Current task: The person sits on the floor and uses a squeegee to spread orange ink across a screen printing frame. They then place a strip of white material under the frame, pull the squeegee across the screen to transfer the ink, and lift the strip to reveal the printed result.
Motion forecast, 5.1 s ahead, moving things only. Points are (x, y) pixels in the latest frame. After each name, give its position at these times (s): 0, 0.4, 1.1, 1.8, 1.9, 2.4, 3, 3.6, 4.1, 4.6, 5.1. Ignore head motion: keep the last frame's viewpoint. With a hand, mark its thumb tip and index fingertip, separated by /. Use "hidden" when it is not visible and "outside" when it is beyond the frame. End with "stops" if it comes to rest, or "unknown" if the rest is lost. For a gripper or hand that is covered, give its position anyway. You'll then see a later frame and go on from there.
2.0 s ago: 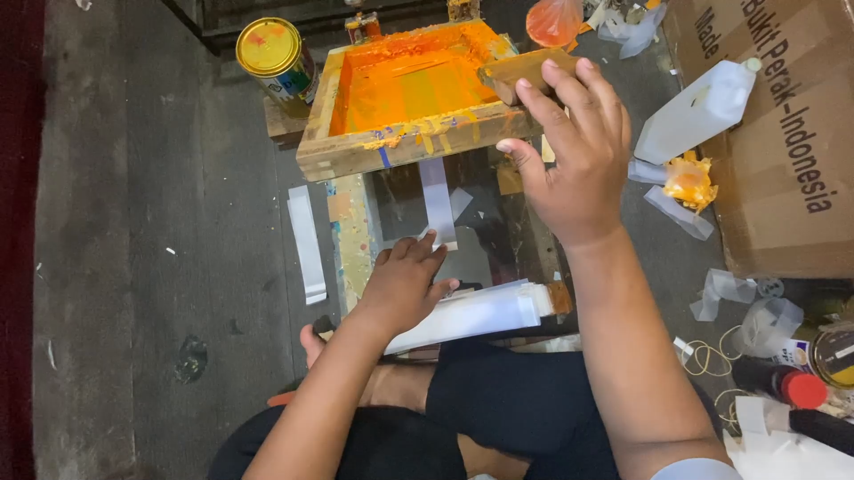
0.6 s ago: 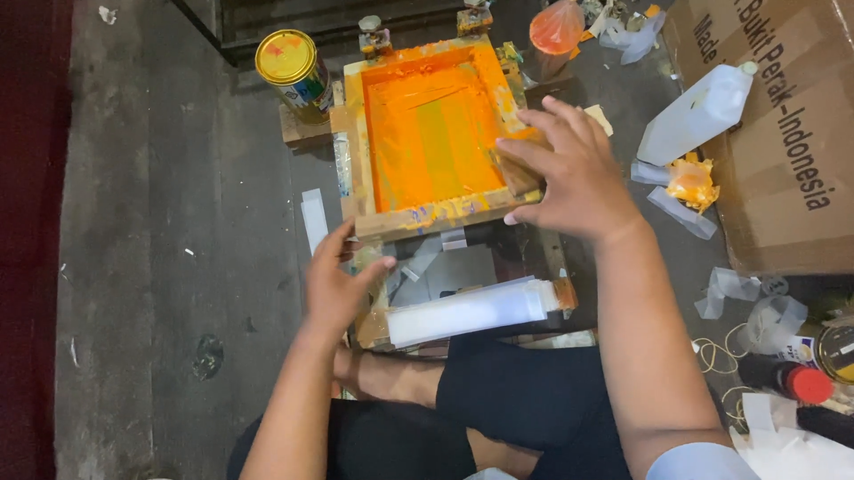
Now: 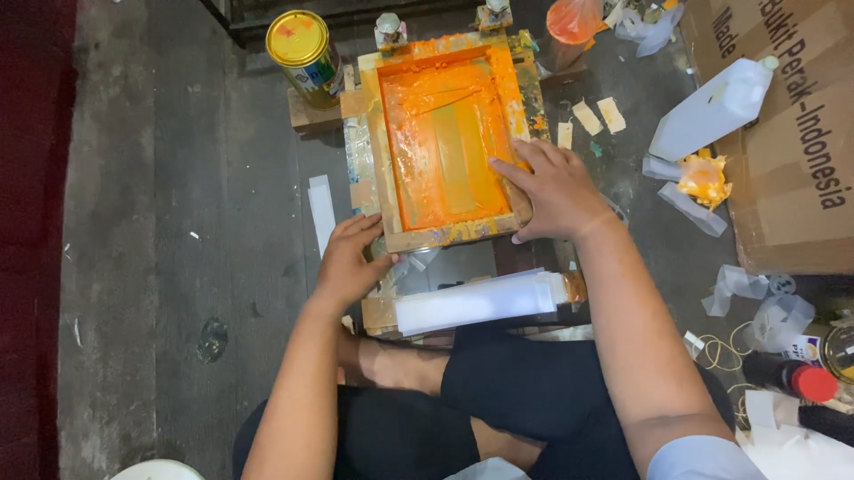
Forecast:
wooden squeegee: (520, 195) (521, 193) (502, 149) (447, 142) (451, 162) (462, 202) (453, 166) (457, 171) (446, 152) (456, 208) (447, 145)
left hand: (394, 258)/(385, 224) (364, 257)/(340, 212) (378, 266)/(356, 229) (382, 267)/(363, 233) stops
right hand: (519, 245)/(492, 166) (519, 248)/(500, 163) (514, 161)/(484, 138) (459, 152)/(428, 133) (467, 172)/(433, 152) (474, 193)/(444, 193) (470, 177)/(435, 159) (457, 163)/(438, 157) (459, 157)/(427, 139) (461, 207)/(440, 205) (459, 152)/(433, 134)

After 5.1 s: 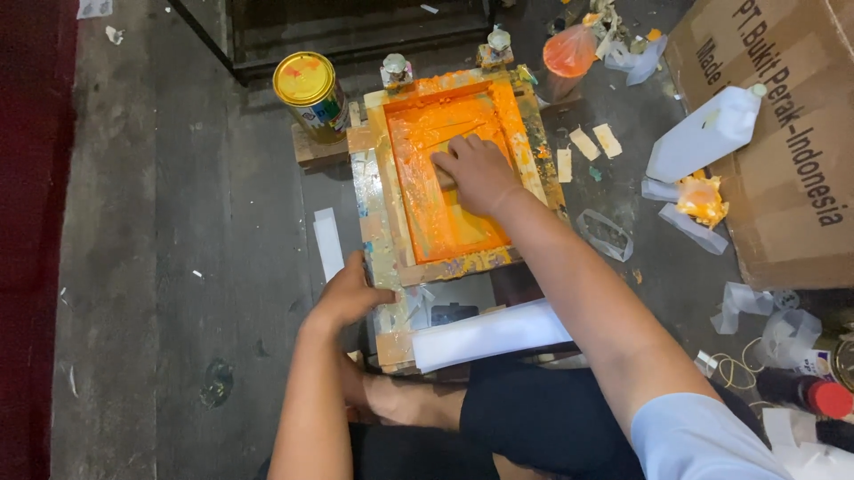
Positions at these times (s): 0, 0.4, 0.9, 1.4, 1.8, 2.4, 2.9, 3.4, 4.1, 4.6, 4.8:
wooden squeegee: (454, 176) (474, 245) (448, 161) (466, 226) (469, 230) (460, 195) (462, 203) (461, 201) (567, 243) (530, 232) (530, 234)
right hand: (466, 182)/(439, 166) (493, 255)/(459, 252) (461, 172)/(437, 156) (483, 236)/(455, 227) (485, 232)/(458, 229) (476, 210)/(447, 187) (474, 207)/(447, 191) (476, 216)/(450, 195) (575, 261)/(559, 216) (538, 254)/(510, 221) (532, 263)/(513, 221)

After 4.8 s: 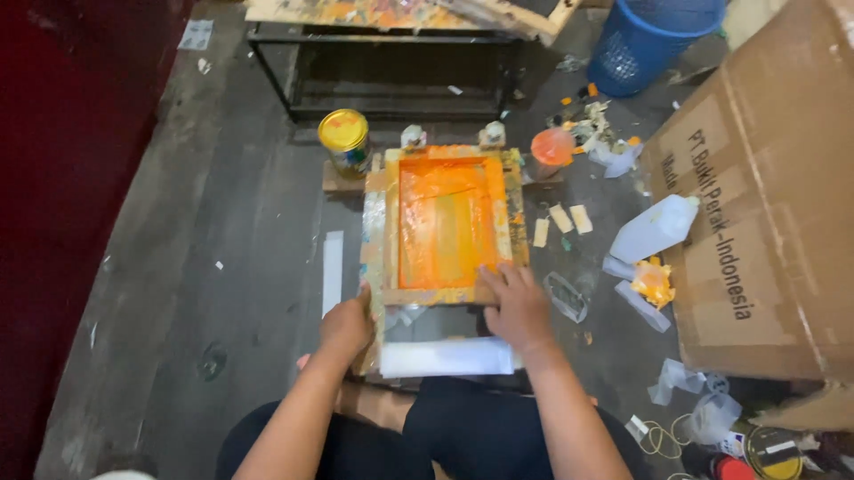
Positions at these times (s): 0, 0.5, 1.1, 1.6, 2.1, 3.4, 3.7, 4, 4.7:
wooden screen printing frame with orange ink: (447, 224) (447, 224) (447, 224) (445, 226) (446, 220) (445, 186) (446, 193) (447, 197) (442, 224)
wooden squeegee: (494, 284) (496, 288) (497, 292) (494, 286) (499, 271) (513, 199) (510, 208) (510, 217) (498, 267)
translucent white strip: hidden hidden hidden hidden (447, 301) (447, 266) (442, 272) (438, 294) (449, 298)
left hand: (372, 316)/(366, 286) (373, 319)/(364, 290) (369, 309)/(368, 292) (356, 298)/(363, 286) (356, 298)/(363, 287) (439, 311)/(443, 309) (420, 308)/(426, 305) (391, 317)/(406, 312) (380, 296)/(376, 290)
right hand: (492, 308)/(481, 271) (490, 311)/(484, 275) (491, 310)/(479, 274) (492, 307)/(479, 272) (496, 294)/(494, 272) (504, 233)/(516, 202) (500, 241)/(514, 212) (503, 251)/(513, 222) (493, 294)/(494, 259)

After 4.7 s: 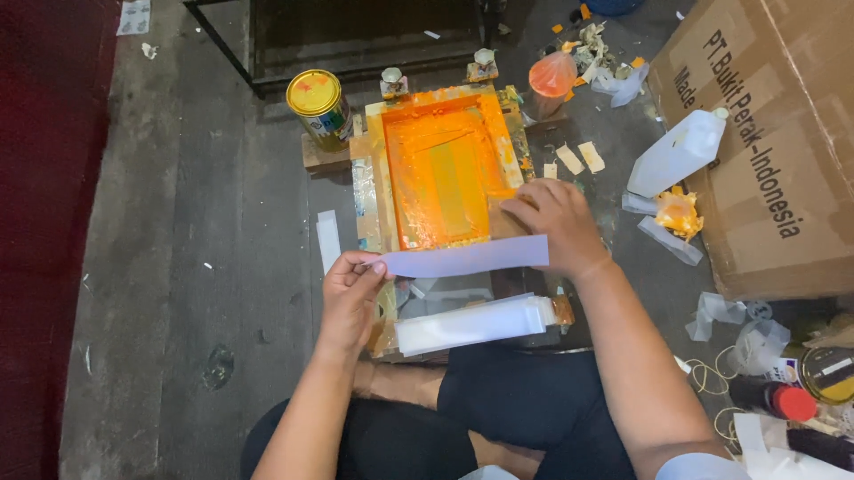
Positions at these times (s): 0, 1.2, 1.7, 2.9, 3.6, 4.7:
translucent white strip: (462, 257) (439, 220) (453, 210) (459, 217) (459, 219) (458, 225)
left hand: (384, 266)/(378, 260) (417, 270)/(409, 265) (417, 272)/(409, 266) (413, 273)/(407, 267) (406, 267)/(404, 264) (375, 260)/(388, 254)
right hand: (509, 248)/(507, 208) (419, 257)/(429, 264) (433, 239)/(438, 243) (504, 190)/(505, 193) (517, 186)/(518, 175) (524, 187)/(519, 183)

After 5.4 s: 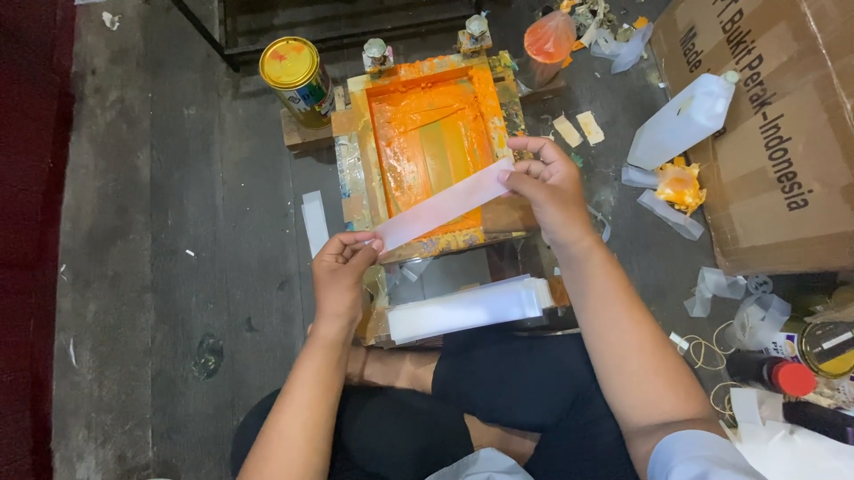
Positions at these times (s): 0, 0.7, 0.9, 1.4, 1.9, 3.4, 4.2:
translucent white strip: (443, 207) (446, 198) (447, 205) (448, 201) (451, 197) (462, 201) (447, 217)
left hand: (382, 242)/(374, 232) (390, 243)/(380, 237) (396, 249)/(387, 244) (397, 247)/(388, 243) (394, 246)/(385, 244) (401, 250)/(392, 247) (404, 252)/(396, 247)
right hand: (501, 176)/(511, 143) (434, 225)/(436, 207) (410, 245)/(414, 226) (423, 236)/(423, 217) (477, 181)/(483, 169) (447, 198)/(457, 192) (417, 240)/(420, 235)

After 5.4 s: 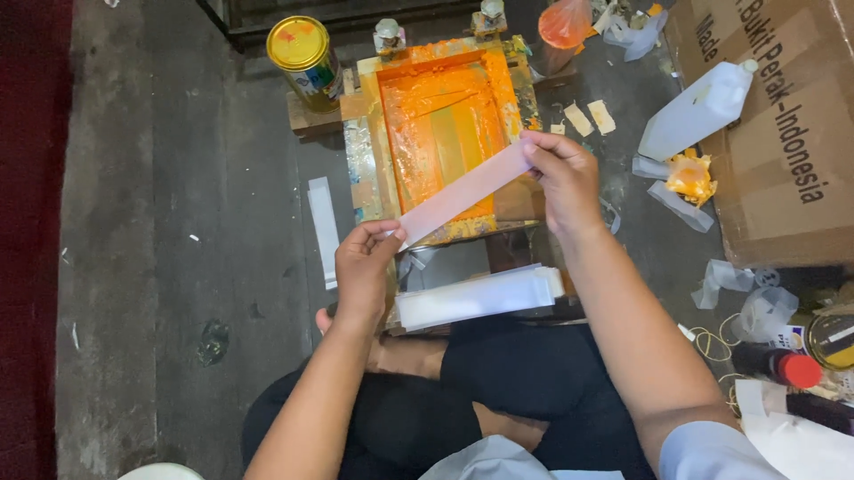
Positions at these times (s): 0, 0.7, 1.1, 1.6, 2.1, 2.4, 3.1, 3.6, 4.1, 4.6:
translucent white strip: (464, 192) (350, 189) (330, 223) (335, 223) (314, 213) (329, 231) stops
left hand: (405, 232)/(397, 224) (303, 270)/(311, 258) (312, 270)/(318, 271) (313, 270)/(320, 278) (302, 238)/(282, 220) (320, 224)/(309, 189) (421, 291)/(424, 265) (468, 335)/(465, 293) (459, 326)/(458, 294) (467, 322)/(465, 291)
right hand: (525, 146)/(527, 133) (362, 141)/(342, 136) (304, 193)/(293, 188) (330, 208)/(302, 188) (297, 218)/(265, 201) (391, 249)/(369, 218) (524, 273)/(515, 255) (522, 319)/(499, 288) (524, 316)/(497, 287) (518, 312)/(502, 285)

